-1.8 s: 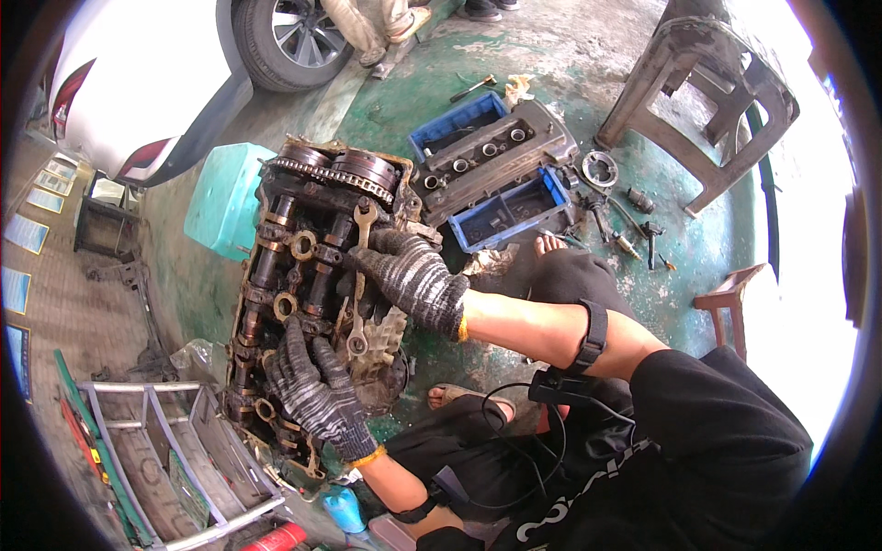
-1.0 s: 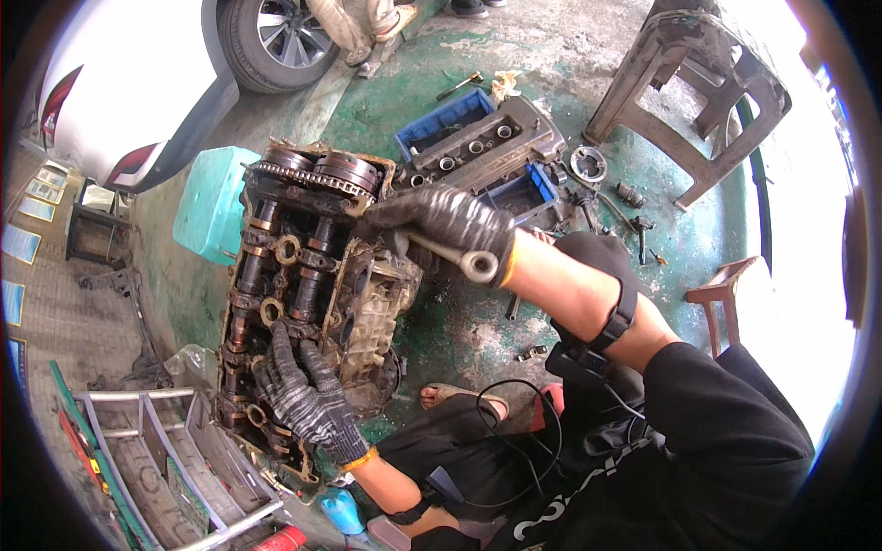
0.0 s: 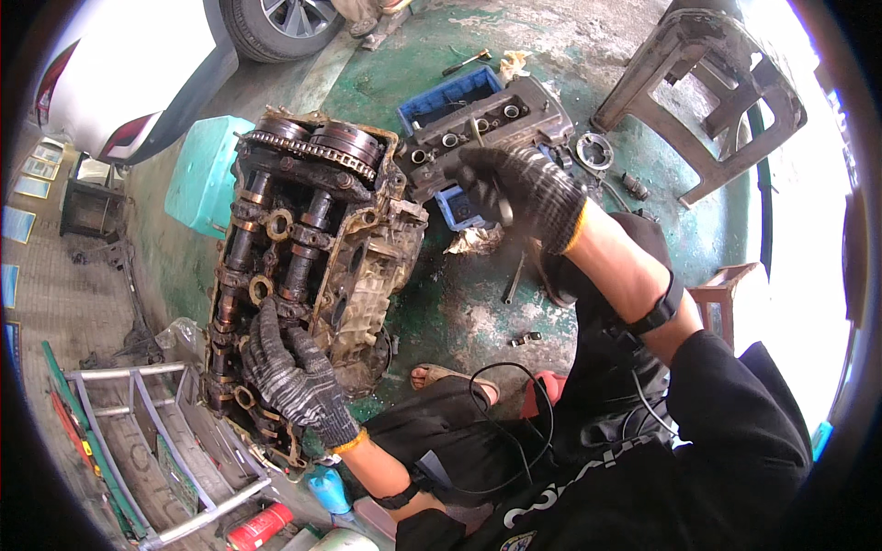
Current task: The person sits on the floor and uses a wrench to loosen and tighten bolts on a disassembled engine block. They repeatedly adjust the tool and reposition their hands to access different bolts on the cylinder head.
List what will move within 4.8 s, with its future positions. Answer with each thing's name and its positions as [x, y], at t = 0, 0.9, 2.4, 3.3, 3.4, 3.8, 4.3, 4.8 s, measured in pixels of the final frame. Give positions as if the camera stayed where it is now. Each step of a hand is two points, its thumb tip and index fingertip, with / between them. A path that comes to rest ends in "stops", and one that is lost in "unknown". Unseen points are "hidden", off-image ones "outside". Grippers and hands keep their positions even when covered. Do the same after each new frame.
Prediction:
silver combination wrench: [499, 186] [464, 208] [366, 249] [461, 201] [472, 195] [456, 214] [451, 220] [457, 215]
left hand: [291, 321]/[266, 295] [292, 310]/[269, 287] [295, 314]/[268, 288] [347, 190]/[332, 177] [343, 189]/[327, 173] [349, 182]/[332, 178] [351, 178]/[328, 171] [356, 170]/[330, 166]
right hand: [464, 135]/[448, 168] [463, 200]/[423, 208] [354, 237]/[349, 241] [454, 189]/[430, 190] [464, 185]/[440, 185] [454, 245]/[424, 209] [452, 258]/[419, 212] [433, 210]/[426, 214]

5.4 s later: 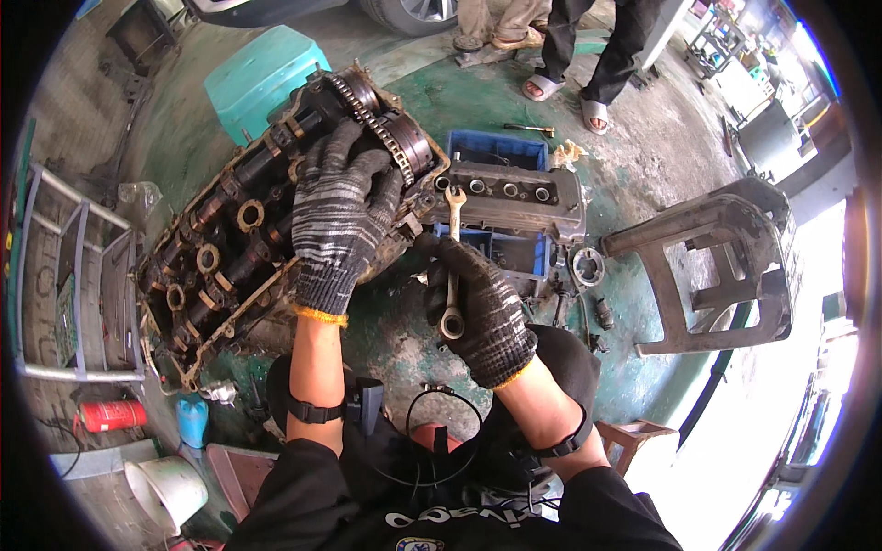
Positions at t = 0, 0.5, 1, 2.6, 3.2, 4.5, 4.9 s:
silver combination wrench: [453, 259] [443, 250] [381, 345] [368, 364] [512, 225] [469, 269] [441, 294]
left hand: [390, 173]/[377, 152] [397, 167]/[379, 155] [394, 168]/[373, 141] [213, 178]/[270, 121] [354, 185]/[356, 162] [467, 329]/[459, 297] [452, 334]/[455, 322]
right hand: [443, 248]/[424, 241] [425, 251]/[414, 250] [372, 336]/[371, 284] [346, 361]/[335, 307] [498, 198]/[483, 188] [420, 261]/[425, 251] [389, 307]/[387, 307]

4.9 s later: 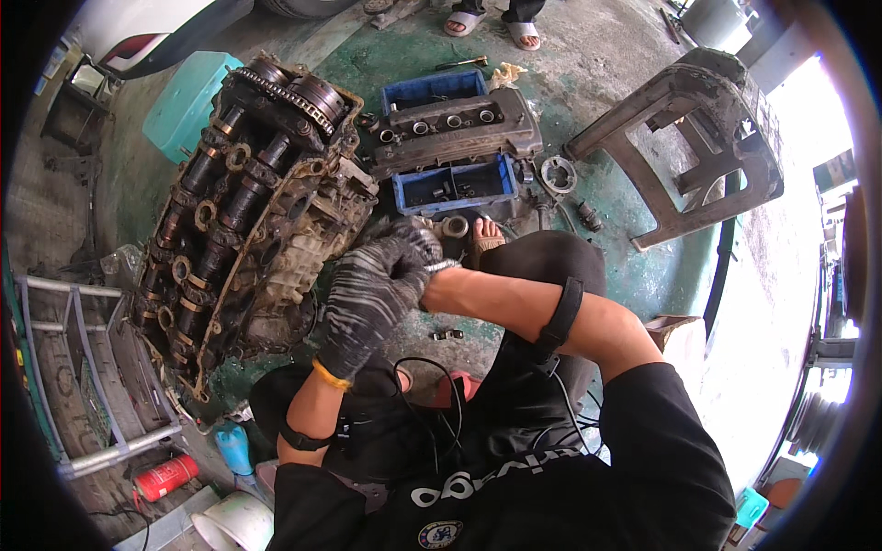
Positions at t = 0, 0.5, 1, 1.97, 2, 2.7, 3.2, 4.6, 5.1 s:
silver combination wrench: [413, 237] [416, 263] hidden hidden hidden hidden hidden hidden [382, 242]
left hand: [418, 261]/[419, 248] [417, 267]/[416, 255] [429, 268]/[428, 245] [426, 248]/[424, 223] [425, 249]/[424, 224] [426, 259]/[426, 233] [423, 271]/[424, 245] [400, 301]/[402, 282] [283, 174]/[271, 142]
right hand: [368, 264]/[367, 265] [372, 277]/[363, 263] [351, 297]/[348, 295] [370, 283]/[367, 282] [371, 284]/[367, 283] [403, 285]/[398, 285] [401, 277]/[394, 278] [377, 249]/[358, 239] [365, 243]/[371, 232]

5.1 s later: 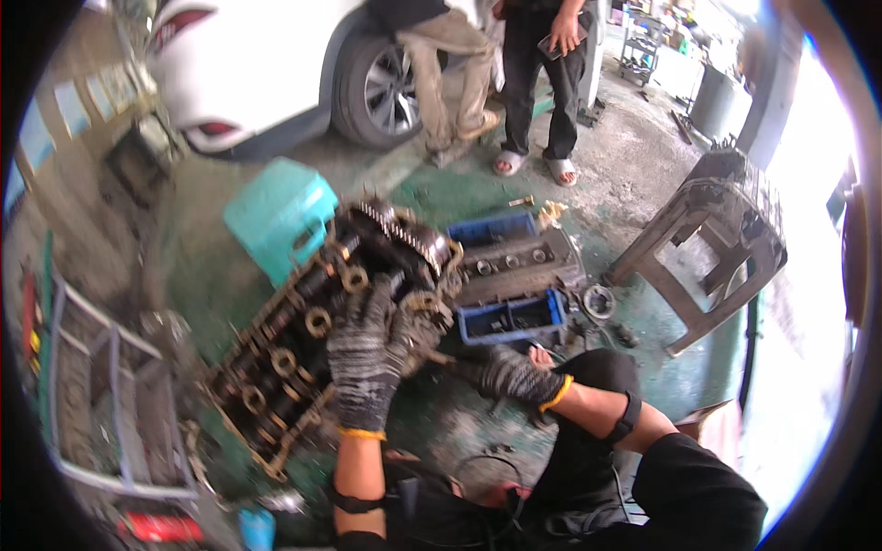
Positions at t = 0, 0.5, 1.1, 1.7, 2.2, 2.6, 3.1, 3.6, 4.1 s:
silver combination wrench: [462, 365] [436, 401] [467, 369] [500, 331] [496, 282] [484, 297] [469, 315] stops
left hand: [396, 305]/[389, 278] [400, 275]/[382, 263] [381, 291]/[375, 281] [422, 277]/[410, 262] [429, 264]/[421, 253] [422, 264]/[416, 254] [429, 270]/[420, 259] [411, 268]/[401, 258] [413, 269]/[401, 254]
right hand: [450, 365]/[450, 357] [437, 408]/[423, 386] [432, 431]/[420, 417] [507, 346]/[508, 331] [500, 288]/[487, 293] [463, 317]/[450, 302] [450, 316]/[439, 307] [470, 334]/[455, 314] [463, 363]/[440, 328]

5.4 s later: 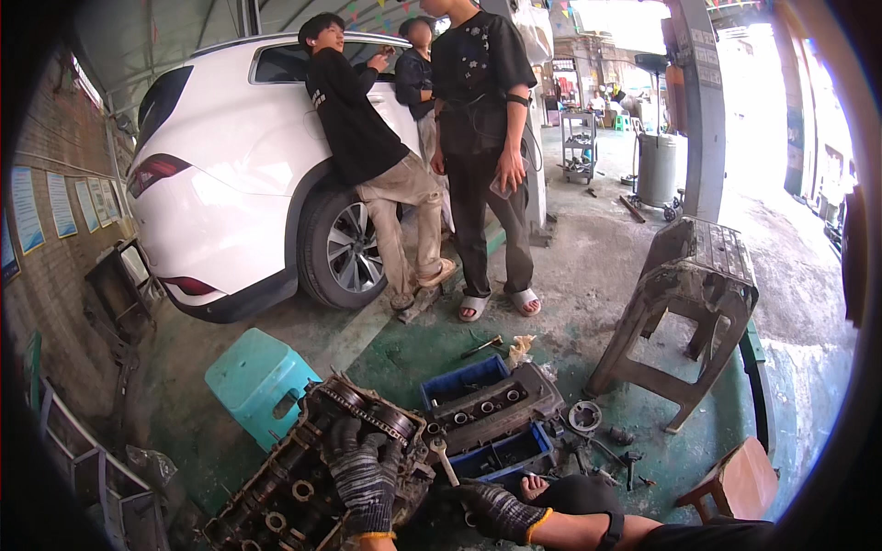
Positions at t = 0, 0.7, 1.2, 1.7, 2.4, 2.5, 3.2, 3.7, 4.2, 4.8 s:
silver combination wrench: [453, 481] [453, 484] [447, 489] [448, 491] [445, 492] [446, 491] [444, 493] [447, 476] [449, 460] [459, 454]
left hand: [397, 447]/[380, 438] [396, 440]/[380, 436] [395, 441]/[378, 431] [397, 440]/[383, 435] [395, 447]/[380, 437] [396, 448]/[382, 437] [391, 434]/[382, 430] [372, 447]/[361, 439] [389, 438]/[377, 435] [391, 444]/[374, 433]
right hand: [466, 513]/[438, 488] [467, 515]/[443, 493] [463, 517]/[438, 497] [461, 516]/[437, 498] [463, 523]/[435, 502] [463, 523]/[435, 500] [449, 522]/[429, 496] [420, 493]/[410, 478] [440, 467]/[440, 471] [465, 461]/[461, 467]

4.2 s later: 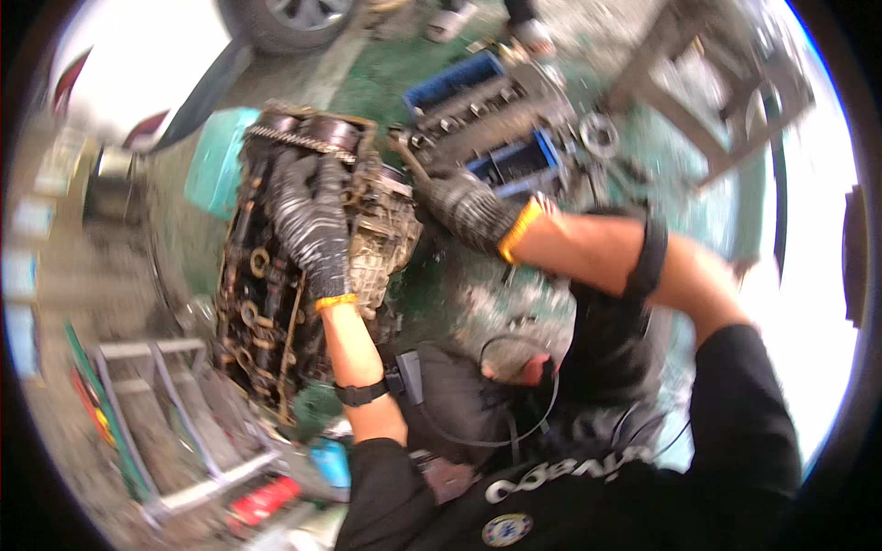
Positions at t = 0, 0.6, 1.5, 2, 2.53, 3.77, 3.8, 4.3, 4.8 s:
silver combination wrench: [420, 174] [409, 159] [386, 167] [395, 159] [381, 174] [380, 190] [380, 191] [380, 197] [382, 200]
left hand: [332, 158]/[320, 159] [336, 165]/[312, 156] [335, 158]/[313, 147] [339, 154]/[309, 142] [342, 151]/[313, 147] [338, 161]/[323, 153] [339, 161]/[323, 154] [333, 157]/[320, 157] [330, 154]/[315, 163]
right hand: [409, 185]/[411, 190] [416, 168]/[416, 180] [381, 206]/[383, 185] [398, 180]/[392, 184] [382, 196]/[381, 202] [361, 207]/[361, 197] [360, 208]/[360, 198] [359, 210]/[354, 200] [364, 210]/[362, 209]

